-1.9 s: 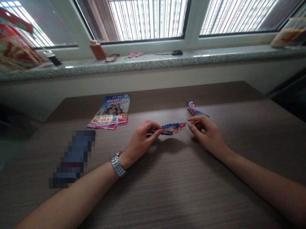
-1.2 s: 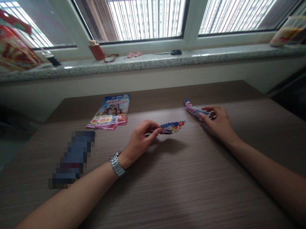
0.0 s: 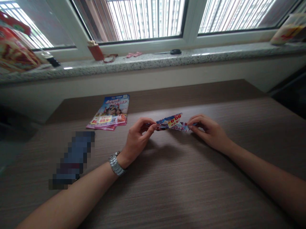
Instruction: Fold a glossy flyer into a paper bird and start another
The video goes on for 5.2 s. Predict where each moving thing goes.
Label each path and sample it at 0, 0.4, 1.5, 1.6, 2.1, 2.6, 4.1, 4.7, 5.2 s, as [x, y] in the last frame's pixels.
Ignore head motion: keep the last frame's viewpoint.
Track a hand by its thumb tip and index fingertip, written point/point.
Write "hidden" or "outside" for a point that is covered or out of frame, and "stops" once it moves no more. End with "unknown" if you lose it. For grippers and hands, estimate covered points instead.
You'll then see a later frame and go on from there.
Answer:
folded flyer boat with yellow price print: [169, 122] [169, 122] [176, 136] [177, 138] [174, 135] [178, 144] [171, 133] [178, 117] [178, 118]
left hand: [157, 126]/[156, 125] [157, 126]/[155, 124] [166, 138]/[168, 129] [168, 142]/[171, 133] [167, 143]/[171, 142] [169, 148]/[174, 147] [163, 135]/[166, 128] [161, 131]/[162, 126] [160, 131]/[162, 126]
right hand: [191, 127]/[189, 126] [189, 128]/[187, 127] [188, 140]/[186, 136] [188, 142]/[185, 138] [188, 145]/[183, 138] [189, 143]/[184, 141] [190, 134]/[186, 129] [194, 126]/[193, 126] [192, 125]/[192, 126]

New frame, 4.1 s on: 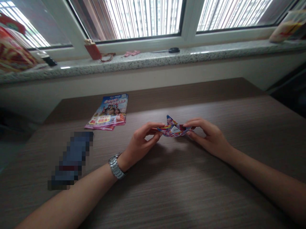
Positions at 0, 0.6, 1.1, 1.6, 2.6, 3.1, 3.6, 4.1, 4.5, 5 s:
folded flyer boat with yellow price print: [170, 132] [177, 116] [177, 117] [171, 122] [169, 129] hidden hidden hidden hidden hidden
folded blue flyer boat with pink lettering: [174, 124] [179, 126] [179, 127] [173, 131] [171, 136] [172, 135] [172, 137] [172, 139] stops
left hand: [162, 134]/[164, 127] [159, 130]/[160, 125] [159, 130]/[161, 125] [159, 130]/[161, 124] [163, 136]/[163, 124] [163, 136]/[161, 125] [169, 146]/[169, 127] [169, 146]/[170, 132] [169, 145]/[169, 134] [170, 147]/[171, 137]
right hand: [188, 133]/[185, 127] [192, 125]/[191, 125] [191, 124]/[191, 125] [186, 131]/[185, 131] [183, 139]/[179, 132] [179, 143]/[177, 126] [181, 143]/[177, 131] [180, 146]/[175, 132] [181, 145]/[176, 134] [181, 147]/[177, 141]

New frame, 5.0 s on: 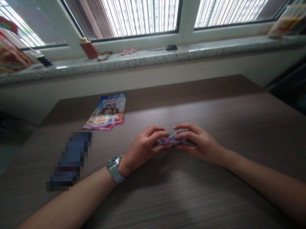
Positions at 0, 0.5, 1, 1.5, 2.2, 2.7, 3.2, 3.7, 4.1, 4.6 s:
right hand: [180, 145]/[176, 139] [179, 145]/[175, 139] [178, 145]/[174, 134] [177, 145]/[176, 136] [177, 146]/[175, 135] [177, 145]/[176, 136] [180, 141]/[177, 133] [181, 141]/[179, 139] [180, 145]/[174, 139] [180, 145]/[174, 141]

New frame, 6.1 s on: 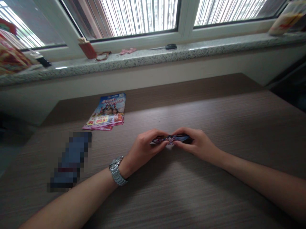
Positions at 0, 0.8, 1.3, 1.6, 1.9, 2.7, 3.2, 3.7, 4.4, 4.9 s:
folded blue flyer boat with pink lettering: [171, 140] [171, 132] [174, 126] [180, 116] [189, 108] [187, 106] [189, 108] stops
left hand: [168, 143]/[168, 138] [165, 138]/[164, 129] [158, 131]/[160, 122] [157, 130]/[159, 122] [158, 131]/[159, 124] [159, 132]/[161, 128] [159, 132]/[161, 130] [160, 135]/[162, 126] [130, 131]/[124, 116] [130, 133]/[128, 122]
right hand: [174, 143]/[172, 138] [181, 136]/[178, 131] [185, 129]/[184, 126] [190, 120]/[190, 118] [196, 111]/[196, 110] [194, 116]/[191, 112] [179, 141]/[171, 134] stops

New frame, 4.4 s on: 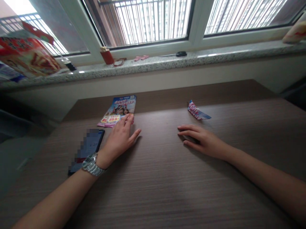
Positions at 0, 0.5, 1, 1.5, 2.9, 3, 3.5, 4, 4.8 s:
glossy blue and pink flyer: [120, 110] [121, 111] [137, 117] [158, 122] [173, 132] [173, 132] [167, 128] [170, 137] [172, 140]
left hand: [139, 130]/[134, 116] [139, 132]/[138, 122] [151, 141]/[151, 128] [166, 158]/[172, 142] [171, 150]/[178, 138] [172, 151]/[178, 138] [168, 141]/[170, 128] [169, 143]/[168, 126] unknown
right hand: [186, 143]/[178, 136] [186, 143]/[178, 136] [185, 143]/[178, 136] [186, 141]/[178, 134] [187, 134]/[183, 120] [184, 136]/[181, 121] [184, 141]/[179, 129] [180, 143]/[176, 127] [178, 143]/[174, 127]

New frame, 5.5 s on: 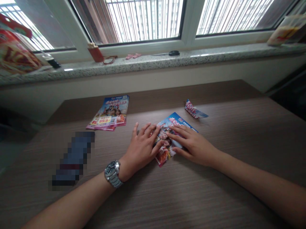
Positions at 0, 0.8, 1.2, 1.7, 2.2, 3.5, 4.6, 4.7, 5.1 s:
left hand: [163, 142]/[163, 128] [159, 144]/[166, 131] [159, 140]/[161, 128] [162, 145]/[162, 129] [164, 152]/[163, 129] [166, 165]/[170, 139] [159, 145]/[165, 139] [159, 144]/[165, 135] [157, 138]/[159, 122]
right hand: [173, 149]/[166, 135] [175, 155]/[166, 144] [176, 151]/[167, 139] [176, 151]/[168, 139] [176, 160]/[167, 140] [178, 151]/[169, 137] [181, 141]/[178, 141] stops

